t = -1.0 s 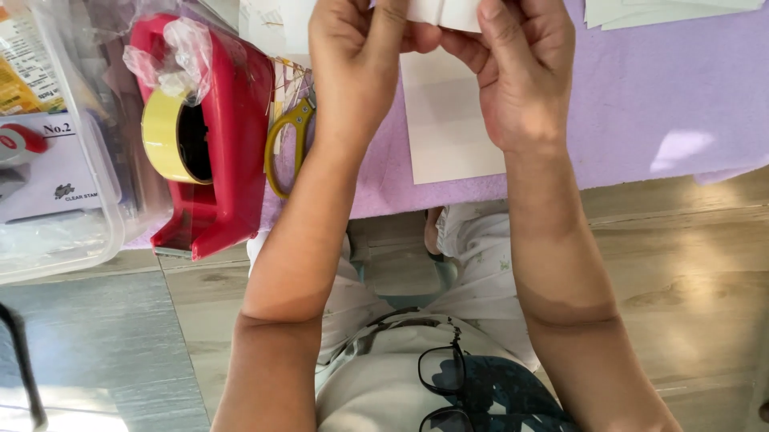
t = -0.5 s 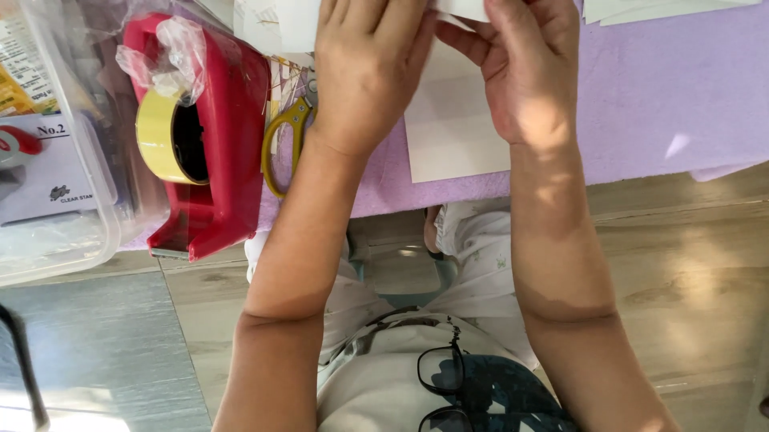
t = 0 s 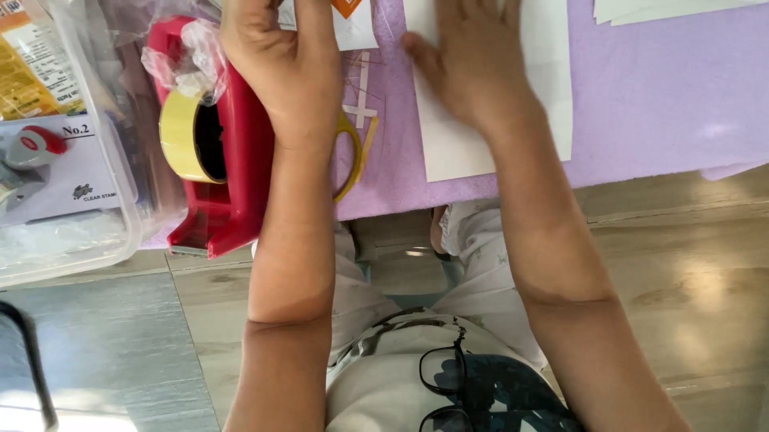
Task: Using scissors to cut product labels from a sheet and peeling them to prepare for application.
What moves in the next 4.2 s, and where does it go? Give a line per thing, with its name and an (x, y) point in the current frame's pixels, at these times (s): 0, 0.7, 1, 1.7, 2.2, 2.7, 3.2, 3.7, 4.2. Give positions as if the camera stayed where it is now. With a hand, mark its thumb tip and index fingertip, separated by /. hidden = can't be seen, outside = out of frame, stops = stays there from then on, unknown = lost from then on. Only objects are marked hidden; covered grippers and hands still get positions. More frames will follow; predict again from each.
white paper sheet: (483, 82) (499, 102) stops
yellow-orange product label: (346, 5) (379, 16) (494, 48) (485, 43) (484, 46) stops
left hand: outside/(311, 0) outside/(323, 16) (465, 15)/(457, 33) (450, 35)/(444, 23) (452, 37)/(449, 26) (451, 39)/(452, 15) (443, 50)/(477, 1) (427, 46)/(446, 9) (426, 47)/(451, 4)
right hand: (403, 33)/outside (502, 20)/(482, 26) (516, 5)/outside (497, 24)/(522, 7) (500, 28)/(502, 30) (497, 29)/(496, 16) (509, 38)/(487, 9) (515, 26)/outside (524, 21)/(518, 21)

